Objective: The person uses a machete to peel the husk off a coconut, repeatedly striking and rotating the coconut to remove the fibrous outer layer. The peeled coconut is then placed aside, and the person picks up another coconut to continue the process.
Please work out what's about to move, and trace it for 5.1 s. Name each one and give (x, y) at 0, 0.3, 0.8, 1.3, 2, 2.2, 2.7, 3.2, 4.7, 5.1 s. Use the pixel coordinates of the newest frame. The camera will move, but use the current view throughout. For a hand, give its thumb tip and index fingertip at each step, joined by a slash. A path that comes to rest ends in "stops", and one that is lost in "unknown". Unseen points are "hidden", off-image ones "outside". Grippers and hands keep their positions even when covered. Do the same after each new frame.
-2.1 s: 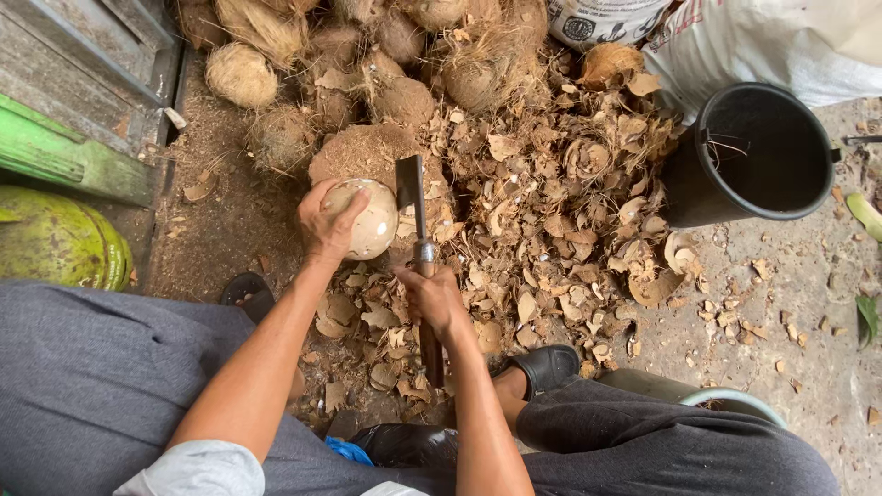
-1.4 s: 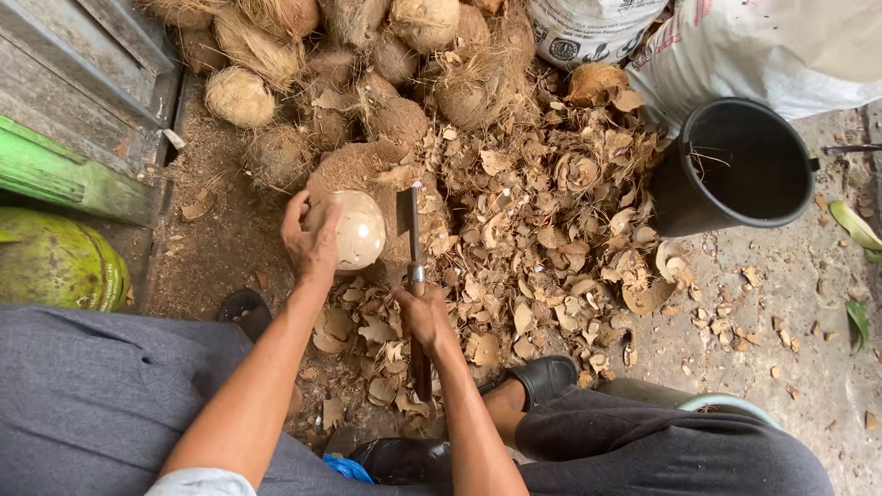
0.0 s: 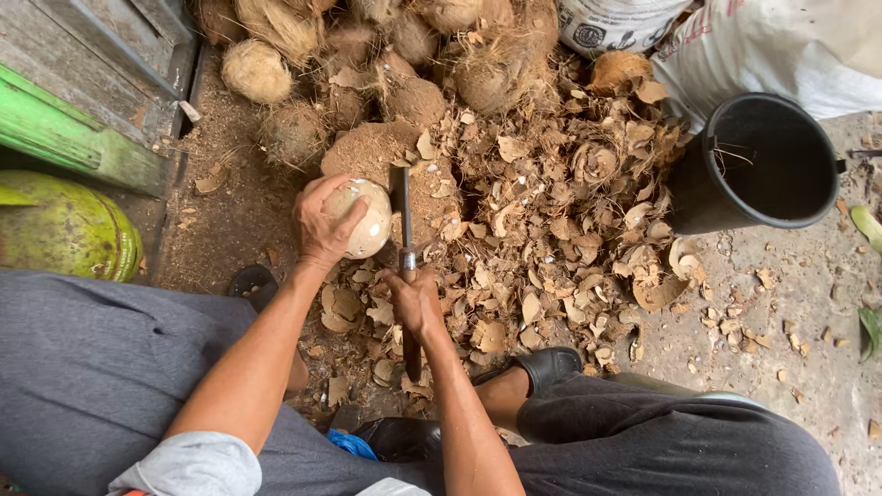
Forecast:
machete with wooden handle: (408, 254) (424, 245) (405, 256) (415, 250) (407, 252) (419, 260) (410, 272) (421, 261) (442, 245) (419, 254)
left hand: (364, 196)/(348, 176) (360, 196)/(350, 175) (366, 195)/(349, 175) (347, 182)/(339, 191) (362, 191)/(343, 189) (362, 189)/(345, 186) (367, 190)/(345, 195) (343, 173)/(335, 165) (368, 177)/(357, 169) (348, 174)/(342, 168)
right hand: (388, 271)/(394, 288) (392, 268)/(397, 279) (384, 276)/(391, 290) (405, 266)/(411, 287) (399, 274)/(405, 293) (406, 286)/(416, 298) (396, 284)/(399, 297) (408, 281)/(415, 304) (413, 262)/(423, 285) (397, 272)/(402, 288)

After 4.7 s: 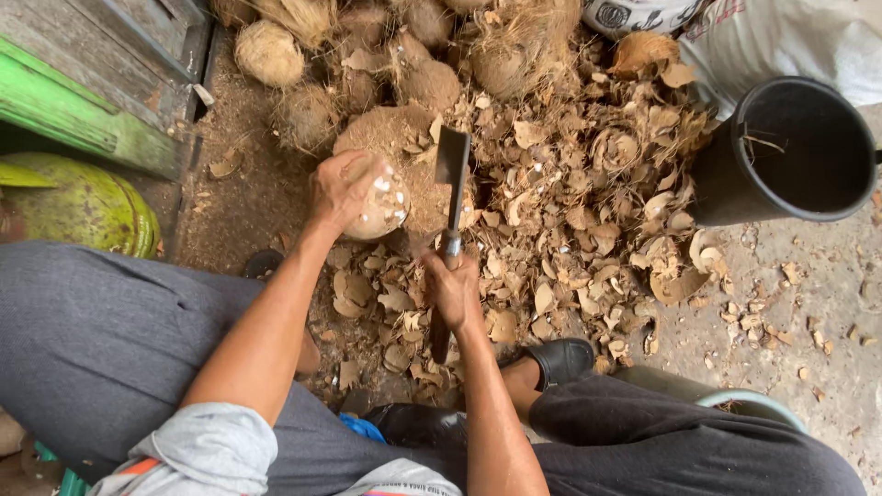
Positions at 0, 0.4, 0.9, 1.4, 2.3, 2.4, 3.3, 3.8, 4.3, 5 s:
pale dehusked coconut: (371, 198) (364, 201) (360, 209) (362, 198) (369, 184) (370, 183) (379, 181) (375, 178) (375, 209) (373, 212)
machete with wooden handle: (452, 237) (428, 245) (416, 259) (416, 250) (435, 244) (448, 236) (465, 223) (430, 230) (445, 241) (430, 266)
left hand: (377, 166)/(367, 158) (358, 163)/(352, 157) (374, 184)/(349, 160) (364, 163)/(341, 167) (381, 157)/(361, 138) (382, 158)/(369, 144) (385, 142)/(376, 137) (384, 147)/(372, 147) (394, 197)/(368, 168) (364, 167)/(369, 177)
right hand: (422, 253)/(432, 276) (406, 263)/(411, 280) (400, 273)/(407, 289) (401, 266)/(407, 285) (416, 256)/(412, 274) (423, 252)/(427, 276) (425, 234)/(427, 258) (407, 246)/(412, 264) (421, 249)/(431, 273) (420, 270)/(421, 290)

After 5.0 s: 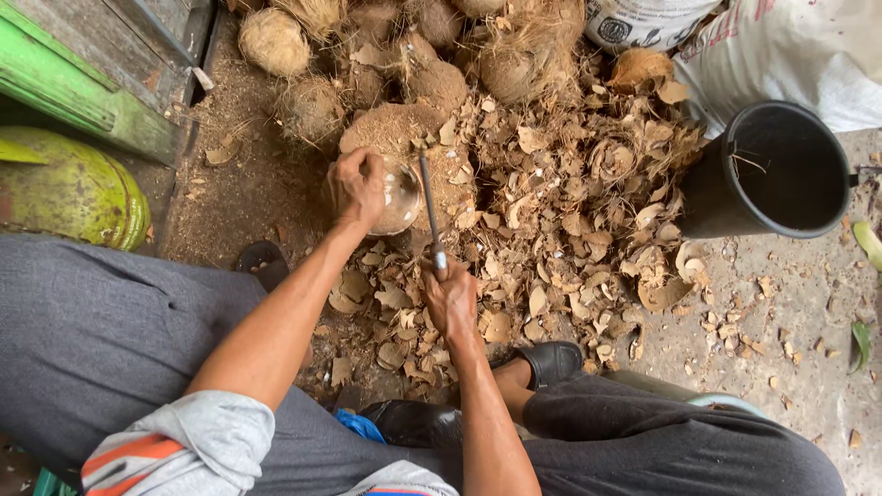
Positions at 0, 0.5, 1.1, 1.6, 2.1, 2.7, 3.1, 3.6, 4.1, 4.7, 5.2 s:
machete with wooden handle: (438, 251) (436, 225) (434, 252) (444, 233) (424, 241) (430, 237) (414, 241) (430, 241) (431, 247) (457, 229) (440, 223)
left hand: (377, 149)/(381, 159) (385, 154)/(389, 164) (385, 153)/(373, 152) (372, 148)/(376, 150) (372, 145)/(373, 153) (373, 145)/(361, 161) (370, 152)/(359, 166) (373, 162)/(352, 168) (396, 158)/(362, 150) (370, 177)/(367, 167) (394, 216)/(378, 170)
right hand: (428, 255)/(428, 275) (422, 258)/(429, 277) (419, 268)/(417, 278) (423, 244)/(428, 268) (417, 248)/(407, 261) (411, 244)/(415, 268) (402, 245)/(407, 270) (408, 258)/(412, 270) (407, 262)/(415, 279) (430, 243)/(429, 255) (413, 230)/(416, 229)

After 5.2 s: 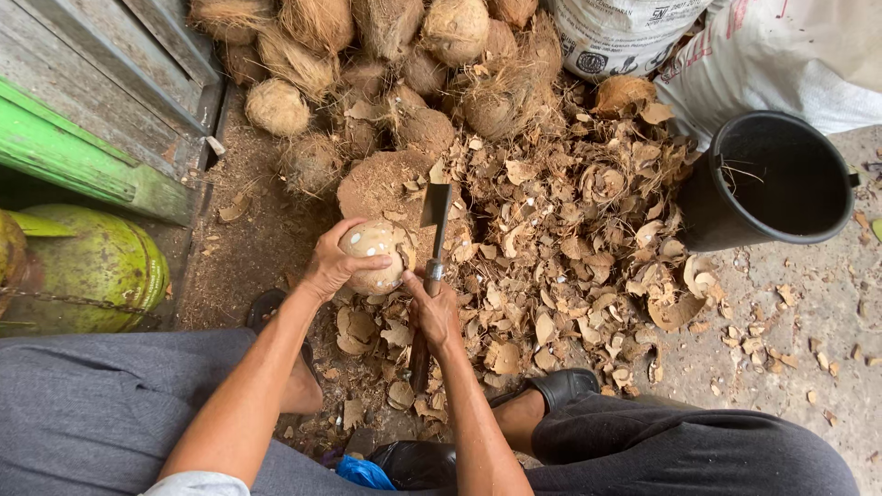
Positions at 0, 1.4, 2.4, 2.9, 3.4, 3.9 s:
pale dehusked coconut: (373, 256) (371, 243) (367, 240) (364, 250) (365, 246) (373, 249)
machete with wooden handle: (436, 266) (436, 277) (425, 272) (431, 278) (414, 283) (417, 272)
left hand: (388, 265)/(373, 221) (366, 196)/(364, 208) (364, 205)/(365, 214) (357, 203)/(352, 224) (364, 208)/(347, 216) (390, 229)/(371, 214)
right hand: (408, 275)/(414, 273) (421, 285)/(427, 296) (419, 278)/(415, 303) (416, 286)/(415, 295) (396, 297)/(408, 312) (385, 285)/(403, 302)

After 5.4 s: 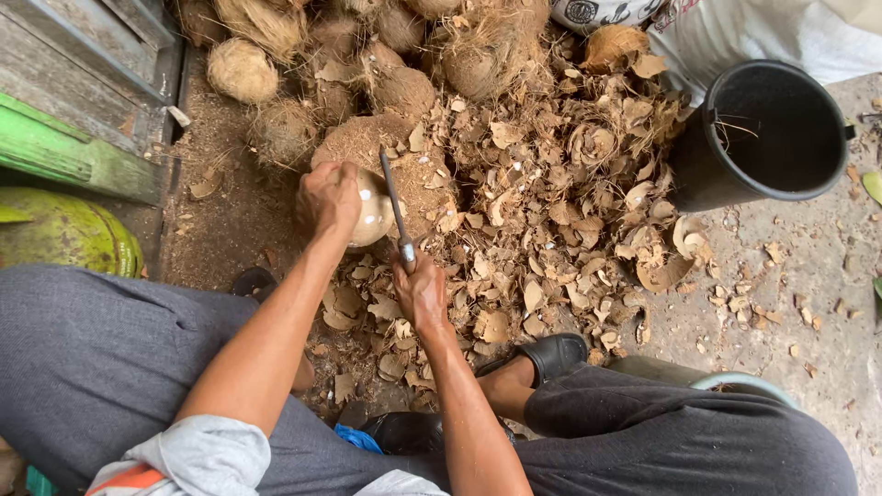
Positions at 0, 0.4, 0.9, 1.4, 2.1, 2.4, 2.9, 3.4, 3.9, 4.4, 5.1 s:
machete with wooden handle: (405, 244) (421, 253) (410, 258) (401, 248) (420, 254) (429, 255) (427, 248) (434, 252) (422, 249) (419, 249) (423, 238)
left hand: (350, 170)/(348, 179) (355, 174)/(350, 172) (347, 182)/(344, 187) (343, 177)/(330, 182) (364, 189)/(338, 167) (365, 178)/(363, 178) (361, 174)/(364, 176) (363, 172)/(360, 169) (359, 172)/(355, 172) (371, 178)/(360, 177) (387, 205)/(339, 153)
right hand: (400, 255)/(395, 273) (414, 260)/(417, 278) (401, 262)/(403, 282) (396, 260)/(397, 275) (403, 272)/(413, 297) (410, 267)/(421, 294) (406, 258)/(411, 281) (418, 257)/(417, 279) (419, 262)/(415, 277) (410, 258)/(407, 281) (405, 260)/(403, 271)

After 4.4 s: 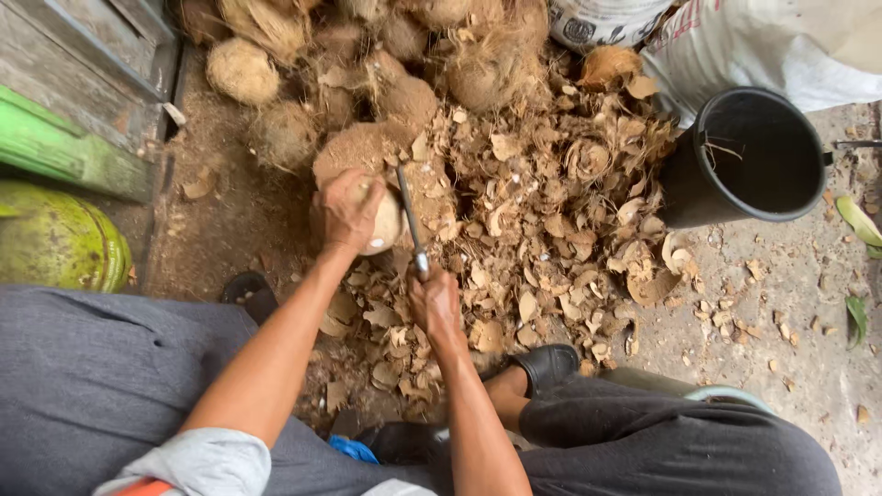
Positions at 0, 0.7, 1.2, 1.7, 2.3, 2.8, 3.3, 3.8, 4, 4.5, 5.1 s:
pale dehusked coconut: (364, 215) (370, 205) (363, 217) (361, 217) (361, 216) (361, 221) (362, 218) (361, 213) (356, 219) (354, 235) (354, 227)
machete with wooden handle: (420, 255) (425, 244) (437, 247) (432, 258) (426, 257) (425, 260) (407, 263) (411, 258) (404, 263) (411, 280) (418, 266)
left hand: (375, 182)/(363, 180) (391, 210)/(344, 156) (381, 201)/(348, 174) (378, 202)/(353, 176) (366, 183)/(359, 178) (367, 185)/(357, 179) (365, 182)/(351, 177) (367, 187)/(354, 182) (363, 191)/(344, 185) (365, 193)/(347, 184) (361, 193)/(336, 180)
right hand: (411, 264)/(407, 286) (407, 266)/(404, 276) (416, 261)/(426, 286) (414, 269)/(417, 292) (409, 268)/(412, 286) (409, 269)/(411, 290) (404, 268)/(401, 282) (411, 270)/(407, 275) (408, 273)/(400, 284) (404, 283)/(405, 292) (407, 279)/(411, 298)

